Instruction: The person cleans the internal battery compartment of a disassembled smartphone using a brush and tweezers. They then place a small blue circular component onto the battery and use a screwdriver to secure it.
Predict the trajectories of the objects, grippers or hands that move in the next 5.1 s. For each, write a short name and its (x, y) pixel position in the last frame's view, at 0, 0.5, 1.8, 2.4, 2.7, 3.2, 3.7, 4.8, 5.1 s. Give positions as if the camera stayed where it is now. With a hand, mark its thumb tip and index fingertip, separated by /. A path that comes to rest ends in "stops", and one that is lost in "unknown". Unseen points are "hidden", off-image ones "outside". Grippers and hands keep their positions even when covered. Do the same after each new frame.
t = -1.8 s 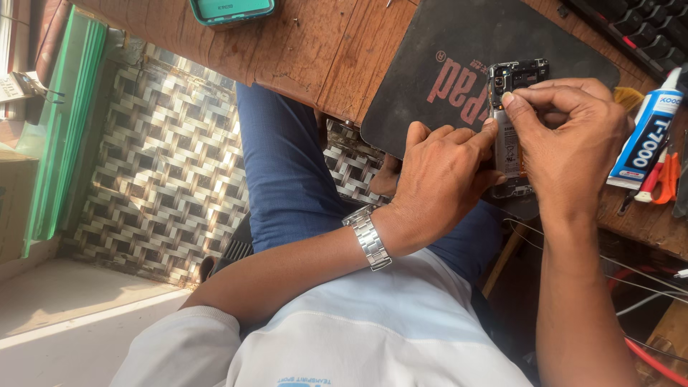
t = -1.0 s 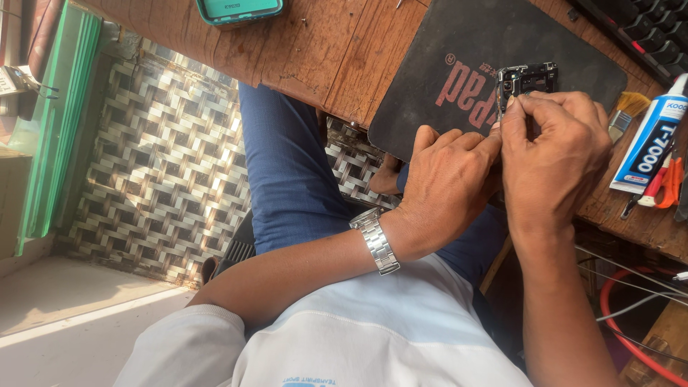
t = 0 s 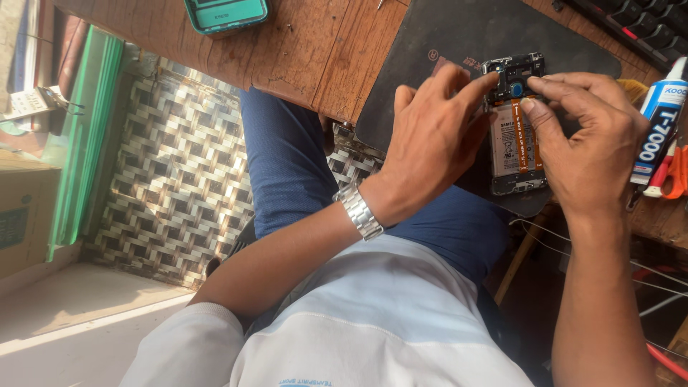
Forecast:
left hand: (492, 117)/(493, 75) (486, 102)/(493, 84) (484, 102)/(491, 85) (473, 103)/(484, 89) (485, 91)/(482, 78) (475, 103)/(483, 90) (475, 98)/(490, 89) (472, 73)/(479, 50) (479, 95)/(490, 76)
right hand: (527, 104)/(537, 84) (519, 90)/(518, 81) (519, 95)/(522, 84) (521, 93)/(522, 84) (516, 89)/(518, 83) (525, 93)/(522, 85) (526, 90)/(525, 86) (498, 100)/(500, 98) (517, 93)/(519, 77)

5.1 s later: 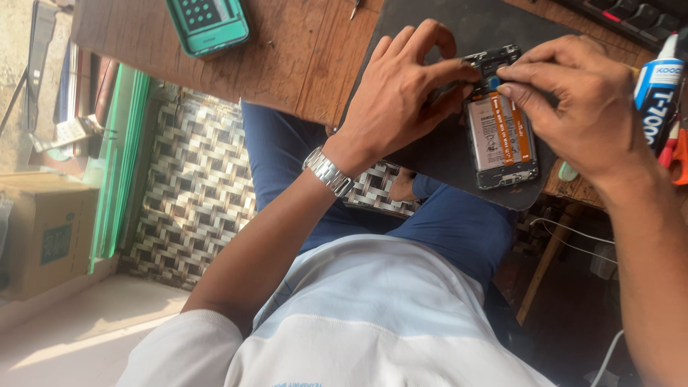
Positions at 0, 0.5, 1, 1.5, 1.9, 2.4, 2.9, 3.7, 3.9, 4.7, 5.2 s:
small round blue component with flex cable: (493, 83) (482, 89) (481, 89) (485, 89) (483, 89) (485, 90) (484, 90) (487, 89) (489, 86) (490, 87) (487, 91)
left hand: (465, 92)/(474, 72) (461, 107)/(469, 89) (459, 111)/(467, 90) (463, 109)/(473, 93) (463, 111)/(471, 95) (464, 110)/(475, 88) (465, 112)/(475, 90) (466, 114)/(476, 77) (466, 111)/(473, 67) stops
right hand: (504, 87)/(504, 71) (491, 97)/(490, 81) (489, 95)/(491, 78) (505, 97)/(501, 83) (504, 99)/(500, 81) (504, 102)/(500, 85) (497, 104)/(499, 84) (497, 104)/(503, 88) (494, 100)/(509, 88) (495, 100)/(509, 77) (498, 101)/(503, 88)

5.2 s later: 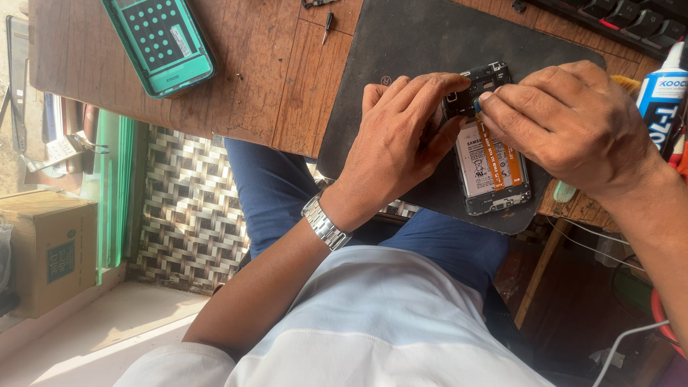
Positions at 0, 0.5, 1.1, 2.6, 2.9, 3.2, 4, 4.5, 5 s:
small round blue component with flex cable: (477, 105) (479, 105) hidden (492, 126) (501, 130) (500, 127) (440, 122) (408, 119) (417, 116)
brush with pale green handle and yellow bristles: (565, 190) (565, 190) (565, 190) (565, 190) (565, 190) (565, 190) (565, 190) (591, 142) (662, 124)
left hand: (459, 128)/(464, 82) (458, 128)/(464, 81) (461, 126)/(465, 78) (479, 130)/(462, 66) (477, 135)/(461, 68) (472, 129)/(458, 65) (385, 113)/(382, 94) (389, 116)/(386, 90) (400, 124)/(400, 112)
right hand: (490, 115)/(494, 103) (490, 120)/(495, 98) (495, 115)/(497, 91) (505, 145)/(512, 124) (519, 123)/(516, 125) (525, 120)/(519, 118) outside (574, 163)/(593, 163) (639, 151)/(631, 153)

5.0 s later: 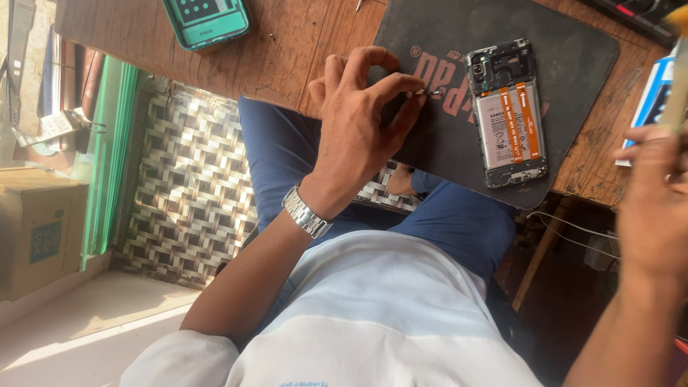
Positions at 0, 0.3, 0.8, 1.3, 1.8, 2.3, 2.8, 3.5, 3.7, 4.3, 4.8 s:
small round blue component with flex cable: (436, 94) (443, 92) (506, 123) (508, 109) (503, 115) (504, 116) (511, 117) (523, 119) (526, 125) stops
brush with pale green handle and yellow bristles: (676, 97) (581, 105) (648, 110) (619, 131) (580, 133) (587, 132) (648, 121) (614, 143) (612, 144) (606, 148) (607, 147)
left hand: (419, 101)/(420, 89) (429, 106)/(428, 91) (491, 125)/(490, 112) (502, 103)/(509, 92) (501, 103)/(506, 90) (501, 106)/(507, 91) (501, 113)/(512, 102) (507, 115)/(491, 91) (504, 120)/(491, 93) stops
right hand: (642, 138)/(634, 141) (594, 116)/(591, 113) (685, 114)/(649, 123) (581, 128)/(605, 122) (552, 122)/(568, 125) (574, 115)/(580, 123) (667, 136)/(658, 137) (525, 142)/(545, 119) (526, 136)/(542, 124) (520, 139)/(533, 135) (523, 138)/(535, 132)

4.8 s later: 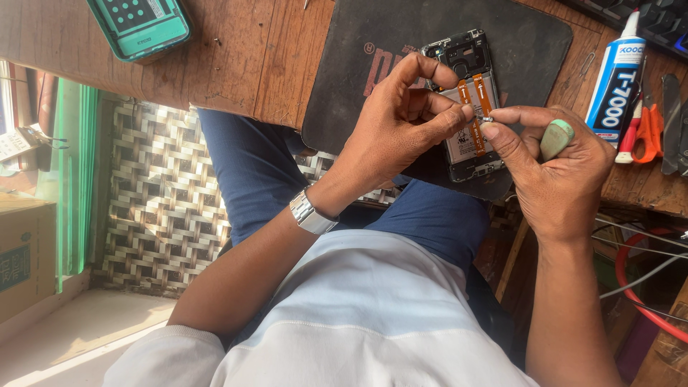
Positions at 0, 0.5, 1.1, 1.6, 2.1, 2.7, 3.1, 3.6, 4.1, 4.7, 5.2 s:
small round blue component with flex cable: (486, 118) (486, 118) (479, 112) hidden hidden hidden (454, 107) (454, 106) (454, 108) (455, 110) (453, 116)
brush with pale green handle and yellow bristles: (555, 141) (556, 141) (594, 144) (554, 133) (548, 130) (608, 114) (568, 111) (536, 96) (586, 95) (601, 113) (548, 107)
left hand: (464, 112)/(452, 83) (465, 115)/(454, 82) (469, 112)/(452, 89) (468, 111)/(446, 82) (468, 110)/(444, 83) (447, 93)/(460, 87) (431, 138)/(455, 105) (421, 152)/(461, 110) (464, 130)/(458, 110) (455, 94)/(446, 90) (446, 100)/(440, 88)
right hand: (487, 128)/(499, 121) (488, 126)/(499, 120) (662, 114)/(608, 95) (541, 110)/(526, 121) (544, 106)/(529, 117) (571, 104)/(594, 101) (526, 106)/(542, 92) (492, 90)/(505, 89) (551, 88)/(564, 84) (571, 104)/(578, 102) (510, 94)/(510, 93)

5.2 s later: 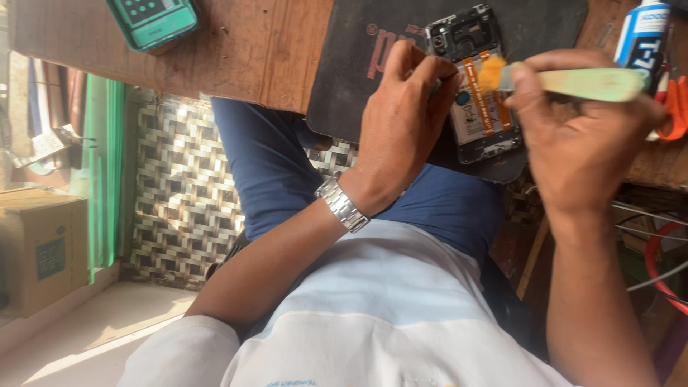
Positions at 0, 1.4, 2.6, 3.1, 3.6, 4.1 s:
brush with pale green handle and yellow bristles: (561, 82) (538, 87) (549, 83) (545, 85) (583, 76) (667, 50)
right hand: (521, 70)/(521, 69) (499, 90)/(504, 88) (507, 81)/(511, 90) (504, 84)/(510, 90) (560, 73)/(548, 87) (646, 44)/(670, 28)

